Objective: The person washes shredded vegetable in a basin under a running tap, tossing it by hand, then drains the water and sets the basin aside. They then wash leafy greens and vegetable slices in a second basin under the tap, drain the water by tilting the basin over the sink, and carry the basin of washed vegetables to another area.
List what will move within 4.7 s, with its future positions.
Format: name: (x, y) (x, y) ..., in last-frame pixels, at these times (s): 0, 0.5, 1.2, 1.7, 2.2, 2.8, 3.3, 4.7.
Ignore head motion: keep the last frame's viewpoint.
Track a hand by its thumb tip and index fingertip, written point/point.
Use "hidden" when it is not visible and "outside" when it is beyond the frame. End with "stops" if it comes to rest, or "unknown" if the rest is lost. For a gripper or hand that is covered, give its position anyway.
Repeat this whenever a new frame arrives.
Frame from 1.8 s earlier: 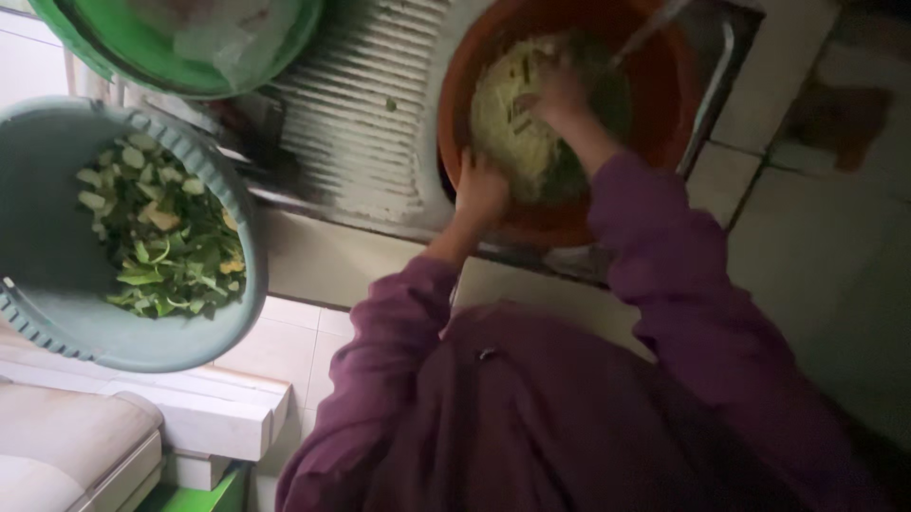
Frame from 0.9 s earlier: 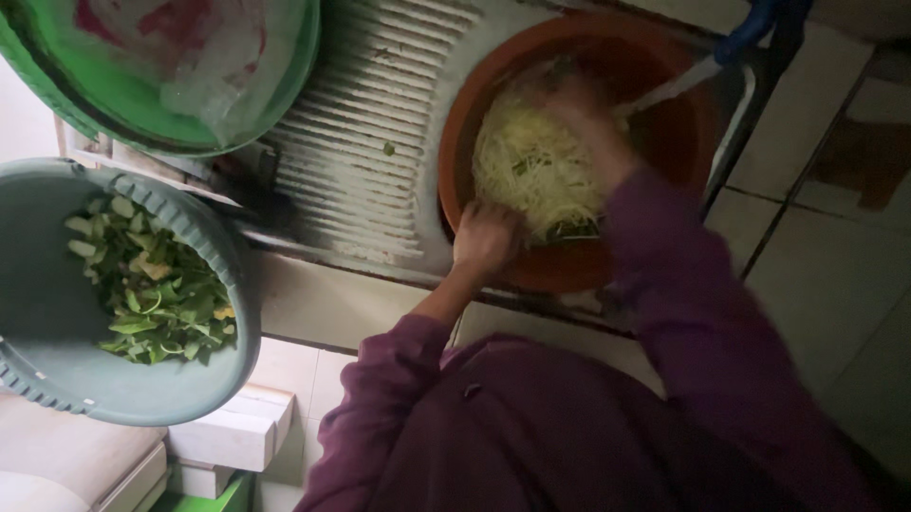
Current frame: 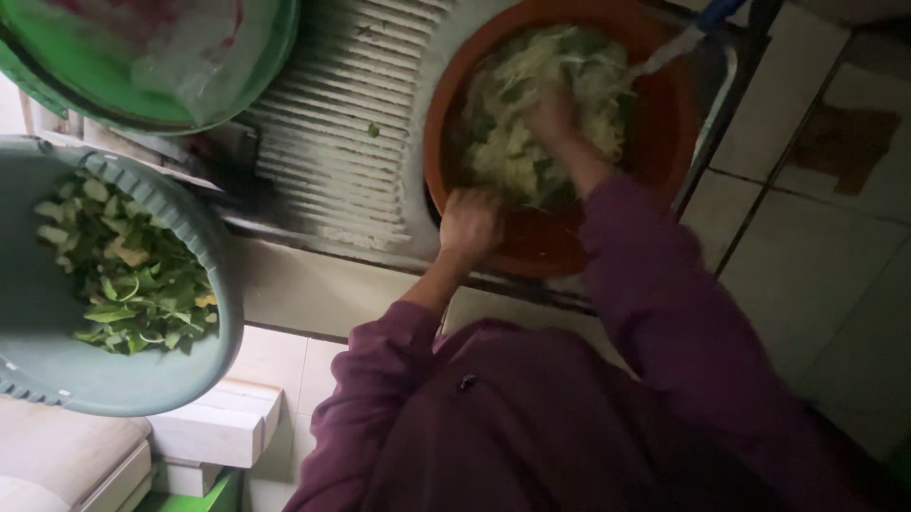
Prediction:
pale shredded vegetable: (541, 117) (533, 148) (532, 160) (555, 139) (543, 111) (540, 134) (530, 142) (536, 136)
right hand: (525, 115)/(536, 94) (547, 144)/(544, 140) (542, 163)/(536, 148) (507, 180)/(501, 162) (521, 133)/(526, 116) (563, 134)/(548, 138) (534, 122)/(550, 88) (561, 105)/(572, 92)

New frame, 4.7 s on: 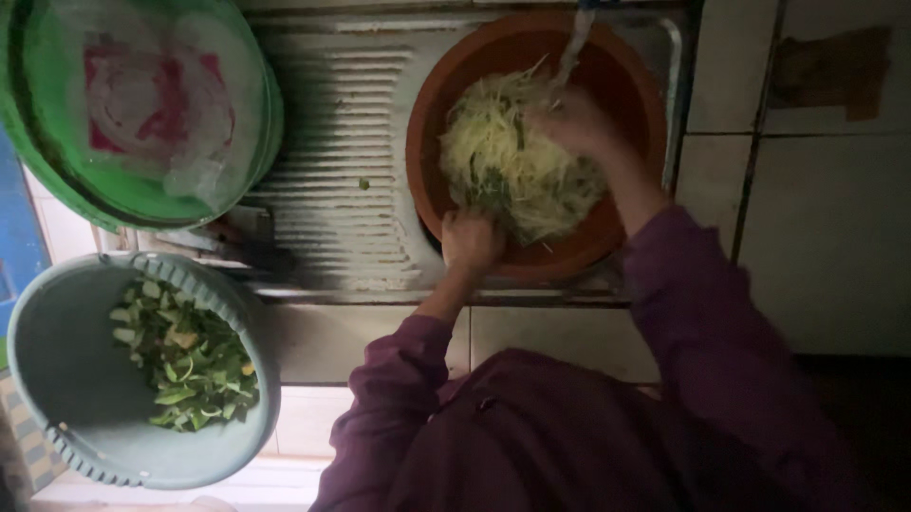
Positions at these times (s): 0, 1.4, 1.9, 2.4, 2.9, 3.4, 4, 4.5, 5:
pale shredded vegetable: (520, 156) (533, 134) (537, 152) (535, 142) (533, 159) (530, 151) (551, 134) (538, 156) (541, 156)
left hand: (499, 228)/(490, 219) (505, 238)/(499, 228) (509, 225)/(503, 222) (516, 230)/(507, 219) (516, 225)/(512, 219) (516, 226)/(505, 219) (514, 230)/(509, 220) (512, 236)/(506, 224) (497, 165)/(487, 157)
right hand: (531, 122)/(542, 108) (510, 155)/(508, 131) (477, 166)/(471, 127) (512, 180)/(520, 172) (563, 112)/(566, 114) (527, 96)/(543, 66) (464, 154)/(479, 155) (541, 214)/(525, 185) (563, 124)/(571, 102)

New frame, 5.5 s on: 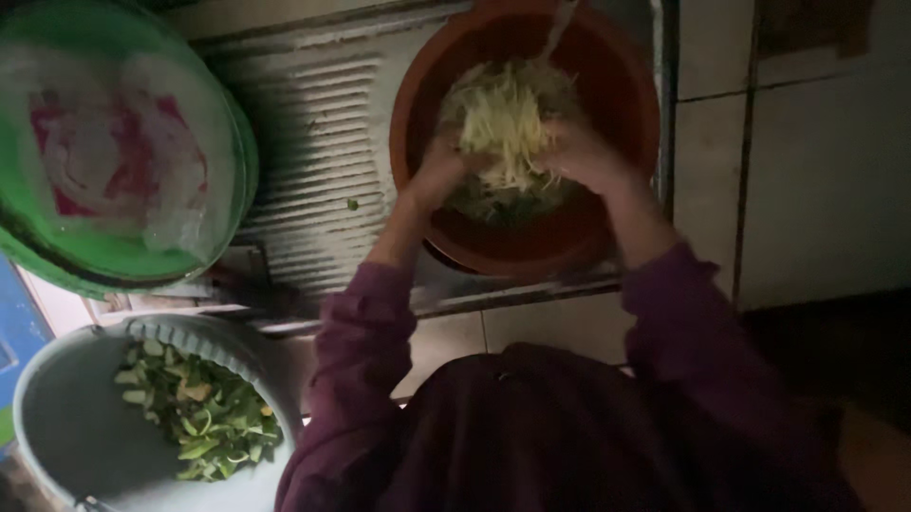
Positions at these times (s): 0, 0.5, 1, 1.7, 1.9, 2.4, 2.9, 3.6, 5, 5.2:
pale shredded vegetable: (508, 138) (513, 146) (519, 146) (517, 155) (516, 153) (506, 143) stops
left hand: (495, 157)/(490, 130) (502, 148)/(496, 150) (489, 84)/(516, 94) (501, 137)/(500, 137) (489, 185)/(478, 174) (498, 167)/(491, 154) (514, 181)/(491, 148) (502, 167)/(487, 132) outside outside
right hand: (537, 160)/(537, 135) (526, 156)/(519, 161) (533, 94)/(538, 108) (523, 145)/(519, 144) (553, 180)/(555, 159) (542, 164)/(542, 149) (500, 167)/(508, 141) (514, 133)/(515, 119) outside outside

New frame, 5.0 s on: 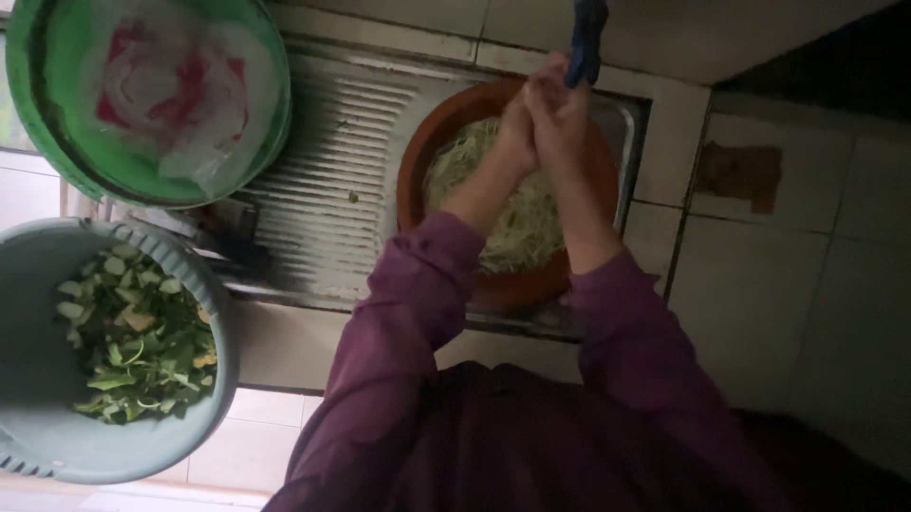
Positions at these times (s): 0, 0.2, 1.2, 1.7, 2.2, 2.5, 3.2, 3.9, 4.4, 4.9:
orange plastic basin: (508, 192) (508, 192) (507, 195) (449, 222) (357, 262) (357, 265) (372, 263) (385, 254) (384, 259) (379, 264)
pale shredded vegetable: (498, 196) (498, 196) (500, 197) (450, 221) (363, 265) (368, 265) (381, 255) (394, 249) (391, 253) (388, 259)
blue tap handle: (591, 28) (588, 40) (578, 56) hidden hidden hidden hidden hidden hidden hidden
left hand: (543, 62)/(571, 55) (556, 53)/(579, 54) (420, 207)/(406, 202) (334, 238)/(329, 215) (247, 298)/(232, 273) (249, 297)/(226, 262) (251, 281)/(231, 235) (264, 276)/(241, 222) (263, 285)/(243, 233) (267, 298)/(238, 249)
right hand: (539, 83)/(552, 59) (594, 68)/(576, 52) (592, 185)/(613, 154) (548, 201)/(564, 166) (464, 221)/(477, 181) (445, 232)/(440, 195) (405, 213)/(402, 176) (411, 212)/(413, 171) (406, 221)/(406, 179) (402, 226)/(397, 186)

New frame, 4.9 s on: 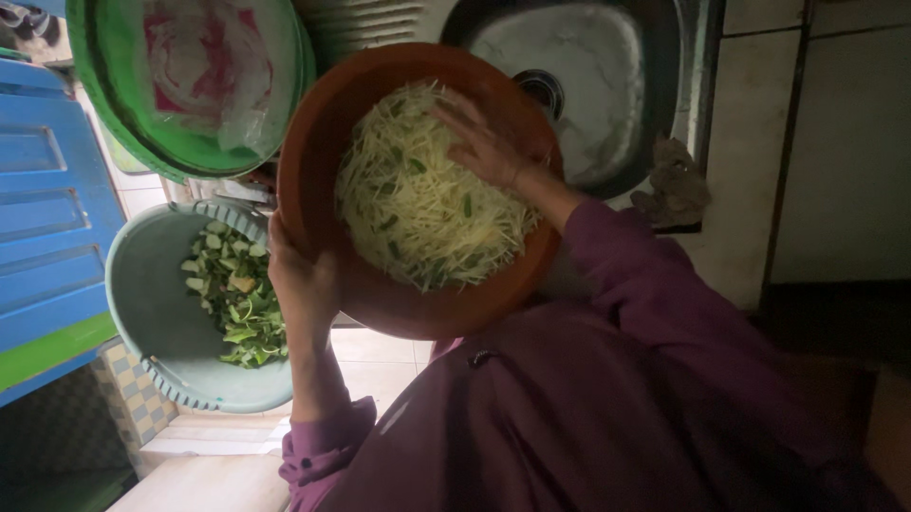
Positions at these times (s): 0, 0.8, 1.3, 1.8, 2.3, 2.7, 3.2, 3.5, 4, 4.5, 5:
orange plastic basin: (420, 189) (423, 186) (423, 184) (420, 189) (427, 193) (425, 193) (431, 186) (420, 193) (392, 210) (396, 203) (413, 197)
pale shredded vegetable: (434, 185) (433, 185) (434, 184) (434, 188) (439, 185) (440, 187) (444, 188) (436, 195) (415, 209) (420, 204) (441, 195)
left hand: (325, 243)/(290, 202) (326, 248)/(295, 188) (332, 243)/(301, 185) (337, 252)/(302, 189) (356, 237)/(316, 184) (359, 243)/(320, 182) (368, 230)/(328, 175) (365, 240)/(331, 176) (318, 246)/(279, 199) (336, 228)/(292, 172) (371, 195)/(329, 137)
right hand: (447, 151)/(432, 109) (450, 151)/(438, 107) (455, 153)/(442, 110) (466, 154)/(450, 119) (482, 140)/(463, 107) (479, 146)/(461, 113) (478, 153)/(460, 114) (465, 166)/(452, 129) (437, 174)/(420, 143) (436, 166)/(420, 137) (444, 150)/(428, 125)

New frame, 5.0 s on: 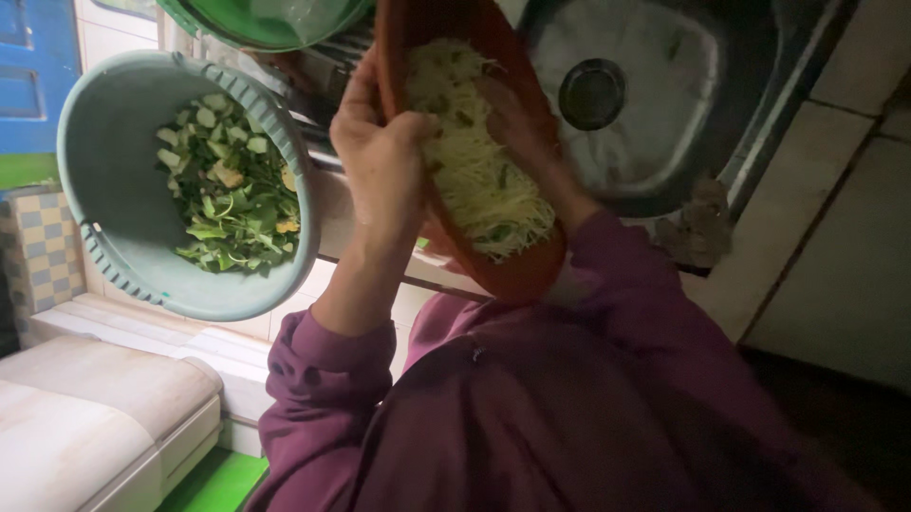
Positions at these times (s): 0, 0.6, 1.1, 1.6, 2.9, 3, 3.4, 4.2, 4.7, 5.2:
orange plastic basin: (467, 142) (458, 143) (458, 143) (459, 149) (479, 130) (479, 130) (481, 127) (487, 125) stops
pale shredded vegetable: (474, 152) (488, 149) (488, 150) (483, 156) (507, 149) (507, 149) (516, 171) (539, 214) hidden hidden
left hand: (426, 124)/(401, 43) (454, 109)/(426, 21) (471, 139)/(408, 46) (469, 207)/(440, 107) (512, 161)/(496, 63) (514, 159)/(496, 60) (526, 151)/(503, 56) (547, 134)/(514, 36) (552, 130)/(516, 34) (556, 129)/(519, 37)
right hand: (481, 108)/(474, 75) (487, 116)/(483, 79) (481, 113)/(483, 73) (479, 118)/(477, 78) (486, 119)/(487, 86) (487, 120)/(489, 88) (482, 110)/(472, 81) (472, 96)/(462, 59) (525, 82)/(478, 60) (514, 96)/(473, 69)

